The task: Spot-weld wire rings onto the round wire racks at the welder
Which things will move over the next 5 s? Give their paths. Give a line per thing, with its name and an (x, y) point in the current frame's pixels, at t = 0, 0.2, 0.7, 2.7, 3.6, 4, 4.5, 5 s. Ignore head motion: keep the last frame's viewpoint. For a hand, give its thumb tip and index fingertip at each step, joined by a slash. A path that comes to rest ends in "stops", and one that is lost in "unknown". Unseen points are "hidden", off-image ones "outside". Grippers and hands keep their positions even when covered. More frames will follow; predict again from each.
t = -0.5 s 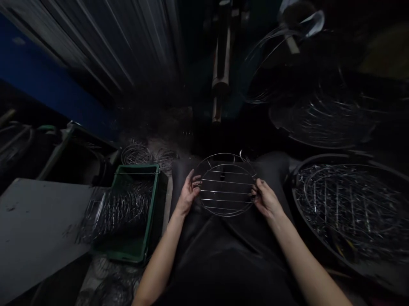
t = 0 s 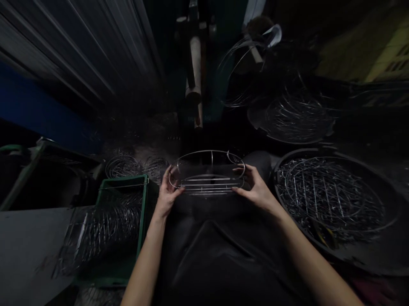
round wire rack with crossbars: (208, 176) (199, 172) (190, 156) (184, 154) (186, 151) (184, 149) (185, 148) (174, 140)
left hand: (184, 186)/(170, 166) (176, 170)/(177, 157) (186, 151)/(190, 149) (194, 138)/(196, 145) (192, 133)/(196, 142) (190, 132)/(195, 141) (190, 129)/(195, 139) (182, 127)/(189, 133)
right hand: (233, 187)/(240, 166) (228, 178)/(240, 170) (223, 159)/(230, 145) unknown

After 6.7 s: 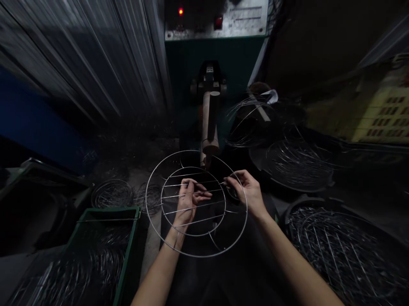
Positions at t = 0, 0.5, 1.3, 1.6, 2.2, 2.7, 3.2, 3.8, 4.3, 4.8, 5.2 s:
round wire rack with crossbars: (196, 202) (190, 192) (188, 186) (186, 185) (187, 188) (185, 183) (184, 181) (187, 183) (186, 187) (188, 190) (185, 188)
left hand: (192, 180)/(193, 182) (186, 174)/(187, 176) (184, 170)/(186, 172) (186, 170)/(186, 172) (183, 175)/(181, 177) (180, 172)/(179, 173) (189, 177)/(178, 170) (177, 174)/(193, 168) (180, 180)/(184, 166) (178, 181)/(185, 168) (177, 184)/(185, 175)
right hand: (228, 176)/(229, 174) (218, 162)/(218, 163) (216, 158)/(217, 159) (216, 157)/(216, 157) (220, 165)/(219, 164) (215, 159)/(216, 161) (221, 163)/(221, 158) (228, 184)/(227, 182) (216, 161)/(216, 160) stops

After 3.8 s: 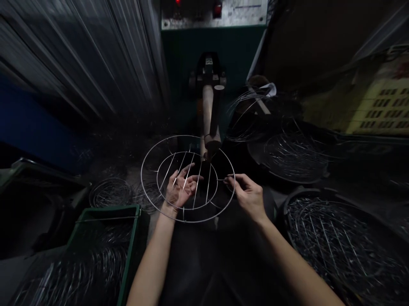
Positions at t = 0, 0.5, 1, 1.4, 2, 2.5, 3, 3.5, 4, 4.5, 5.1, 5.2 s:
round wire rack with crossbars: (188, 179) (187, 184) (189, 187) (186, 184) (188, 184) (187, 181) (187, 182) (187, 182) (183, 174) stops
left hand: (178, 170)/(194, 164) (181, 176)/(184, 162) (180, 177)/(185, 164) (179, 180)/(186, 171) (182, 186)/(183, 176) (182, 183)/(181, 174) (187, 188)/(183, 175) (191, 188)/(182, 181) (188, 178)/(179, 173) (190, 178)/(180, 172) stops
right hand: (230, 179)/(228, 177) (217, 156)/(217, 156) (214, 155)/(216, 155) (217, 156)/(216, 153) (222, 162)/(220, 162) (216, 154)/(215, 155) (225, 171)/(224, 162) (221, 163)/(218, 158) (215, 155)/(212, 150) (218, 155)/(216, 149) (226, 180)/(226, 179) (226, 180)/(225, 180)

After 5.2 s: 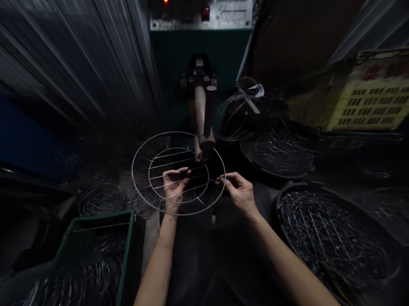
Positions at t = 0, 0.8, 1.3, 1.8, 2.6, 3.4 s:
round wire rack with crossbars: (179, 173) (178, 171) (178, 170) (177, 170) (173, 158) (193, 185)
left hand: (189, 179)/(177, 174) (189, 171)/(176, 172) (191, 170)/(177, 171) (189, 173)/(178, 171) (180, 168)/(171, 168) (194, 194)/(184, 193)
right hand: (222, 179)/(221, 179) (213, 157)/(212, 157) (213, 155)/(212, 155) (220, 186)/(222, 177) (256, 205)/(253, 201) (262, 222)/(257, 216)

